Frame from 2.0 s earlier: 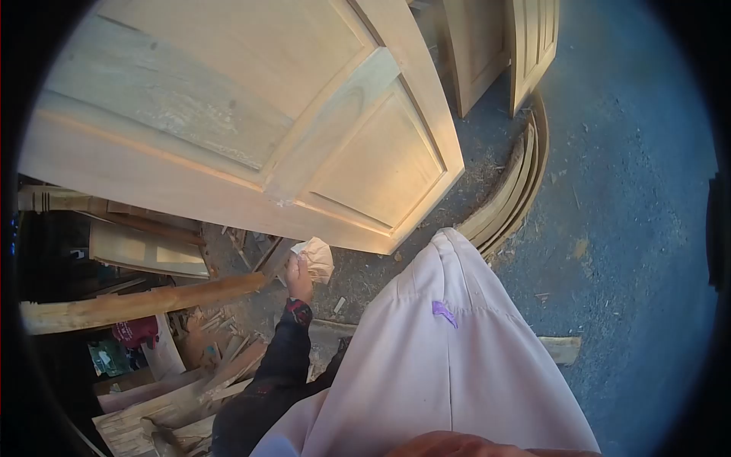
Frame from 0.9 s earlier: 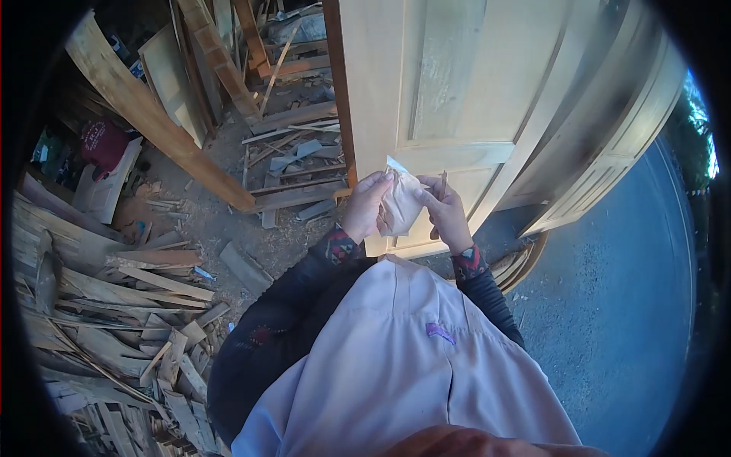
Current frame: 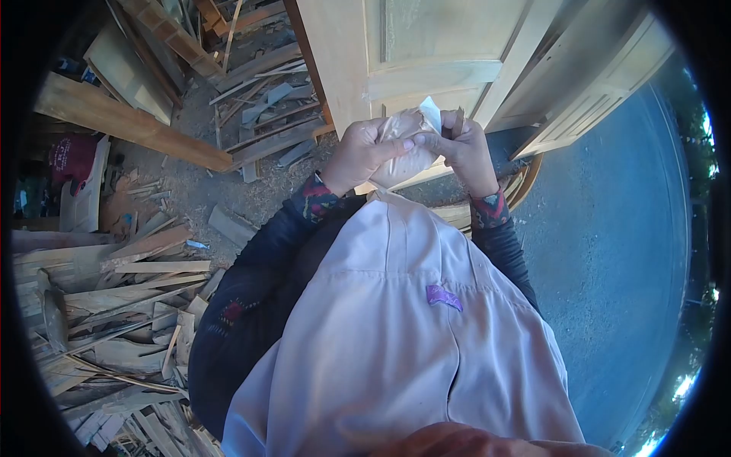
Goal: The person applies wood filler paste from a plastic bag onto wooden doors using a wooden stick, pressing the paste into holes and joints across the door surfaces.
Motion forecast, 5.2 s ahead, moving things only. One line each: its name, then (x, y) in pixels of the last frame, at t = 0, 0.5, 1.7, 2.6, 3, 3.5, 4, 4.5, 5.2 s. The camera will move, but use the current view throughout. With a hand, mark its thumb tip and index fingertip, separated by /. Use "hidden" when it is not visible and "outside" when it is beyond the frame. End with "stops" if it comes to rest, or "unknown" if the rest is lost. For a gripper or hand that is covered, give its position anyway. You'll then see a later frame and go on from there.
plastic bag of wood filler: (407, 144) (394, 143) (386, 155) (387, 152) (380, 140) (297, 22) outside outside outside
thin wooden stick: (459, 122) (444, 113) (417, 130) (410, 140) (397, 146) (531, 190) (583, 254) (588, 178) (552, 14)
left hand: (409, 143)/(413, 134) (396, 133)/(399, 125) (391, 137)/(395, 131) (392, 133)/(392, 134) (378, 135)/(374, 133) (281, 7)/outside outside outside outside
right hand: (419, 131)/(421, 128) (422, 119)/(419, 121) (433, 138)/(431, 133) (417, 143)/(415, 139) (405, 151)/(401, 152) (533, 196)/(531, 192) (584, 258)/(583, 255) (590, 186)/(587, 181) (555, 18)/(549, 12)

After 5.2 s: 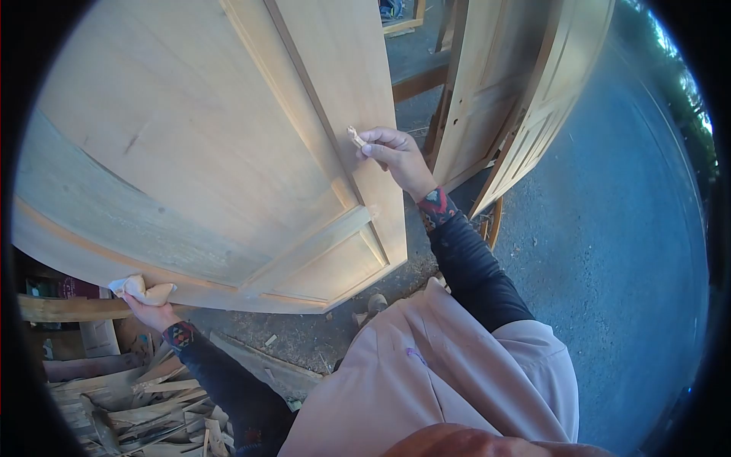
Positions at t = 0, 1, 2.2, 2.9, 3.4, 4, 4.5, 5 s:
plastic bag of wood filler: (144, 290) (75, 272) (86, 268) stops
thin wooden stick: (361, 143) (344, 119) hidden hidden hidden hidden hidden hidden
left hand: (123, 295)/(123, 282) (59, 292)/(60, 274) (71, 283)/(72, 267) stops
right hand: (365, 148)/(356, 140) (356, 122)/(342, 120) unknown

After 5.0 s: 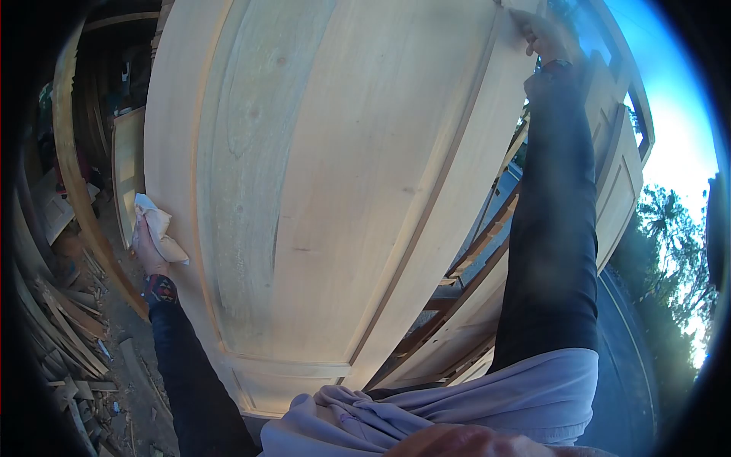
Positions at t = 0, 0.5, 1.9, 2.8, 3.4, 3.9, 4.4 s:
thin wooden stick: (516, 21) hidden outside (505, 2) (508, 8) (529, 8) (511, 13)
right hand: (524, 12)/(521, 13) (520, 1)/(521, 7) (514, 4)/outside outside/(523, 0) (527, 20)/(522, 15) (533, 6)/(529, 4) (513, 19)/(516, 16)

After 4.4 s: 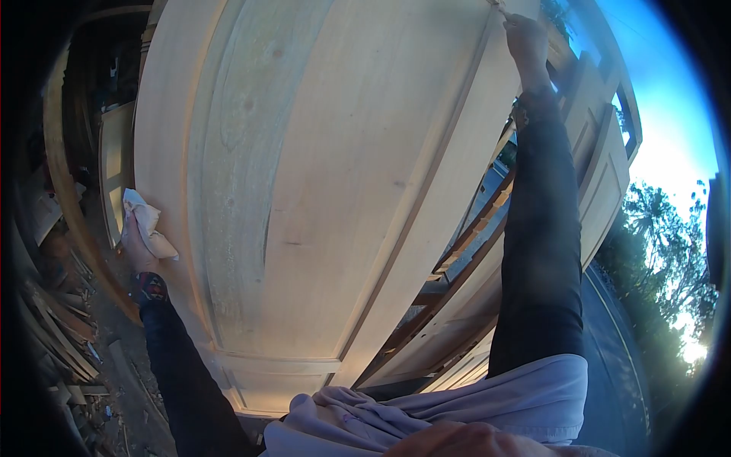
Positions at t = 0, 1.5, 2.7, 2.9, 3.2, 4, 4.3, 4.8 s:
plastic bag of wood filler: (148, 225) (150, 223) (296, 412) (298, 412) (301, 419) (305, 435) (307, 430) (319, 427)
thin wooden stick: (504, 14) (501, 20) (322, 383) (324, 383) (322, 388) (328, 397) (334, 391) (334, 409)
left hand: (127, 214)/(135, 206) (127, 211)/(135, 201) (303, 410)/(299, 401) (308, 412)/(302, 400) (304, 417)/(302, 405) (309, 434)/(305, 421) (305, 425)/(304, 414) (314, 419)/(314, 411)
right hand: (506, 19)/(508, 17) (504, 26)/(502, 23) (308, 404)/(309, 403) (312, 406)/(313, 404) (307, 407)/(307, 405) (316, 420)/(315, 413) (346, 398)/(336, 383) (346, 409)/(343, 404)

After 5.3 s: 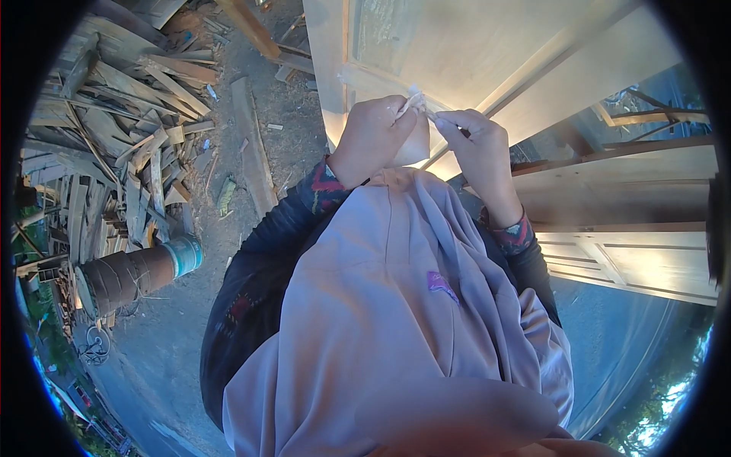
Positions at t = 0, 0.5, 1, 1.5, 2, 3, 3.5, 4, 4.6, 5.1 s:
plastic bag of wood filler: (412, 133) (406, 129) (402, 129) outside outside outside stops
thin wooden stick: (435, 118) (419, 114) (420, 115) (588, 43) hidden hidden hidden hidden hidden hidden
left hand: (413, 111)/(409, 117) (405, 99)/(397, 110) (401, 92)/(406, 109) outside outside outside outside stops
right hand: (444, 122)/(440, 118) (424, 120)/(421, 117) (429, 118)/(423, 122) (602, 47)/(589, 29) unknown

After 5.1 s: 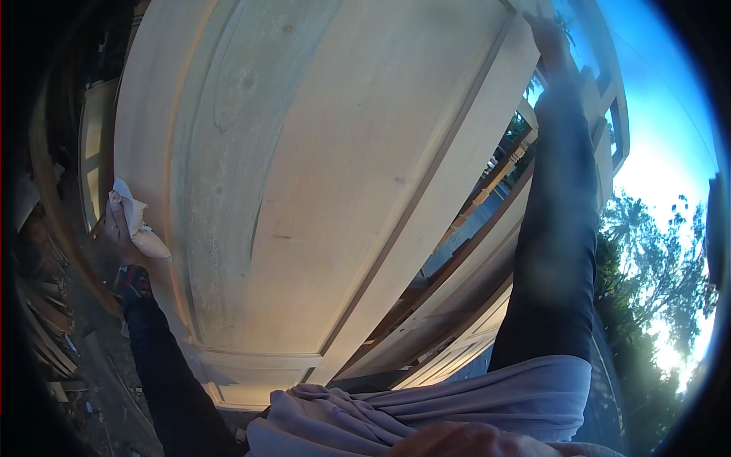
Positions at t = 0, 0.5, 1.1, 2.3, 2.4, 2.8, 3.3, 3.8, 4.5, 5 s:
plastic bag of wood filler: (137, 219) (135, 221) (135, 222) (138, 220) (140, 220) (138, 219) (137, 219) (141, 217) (190, 311) (332, 390)
thin wooden stick: (537, 11) (512, 12) (508, 6) outside outside outside outside (145, 172) (316, 300) (362, 361)
left hand: (122, 212)/(112, 197) (112, 209)/(114, 197) (115, 209)/(112, 196) (111, 202)/(122, 199) (113, 202)/(123, 198) (113, 202)/(123, 196) (113, 203)/(121, 195) (116, 202)/(124, 196) (149, 292)/(168, 291) (323, 370)/(326, 368)
right hand: (527, 20)/(524, 21) (517, 6)/(516, 10) (519, 11)/(518, 11) outside outside outside unknown

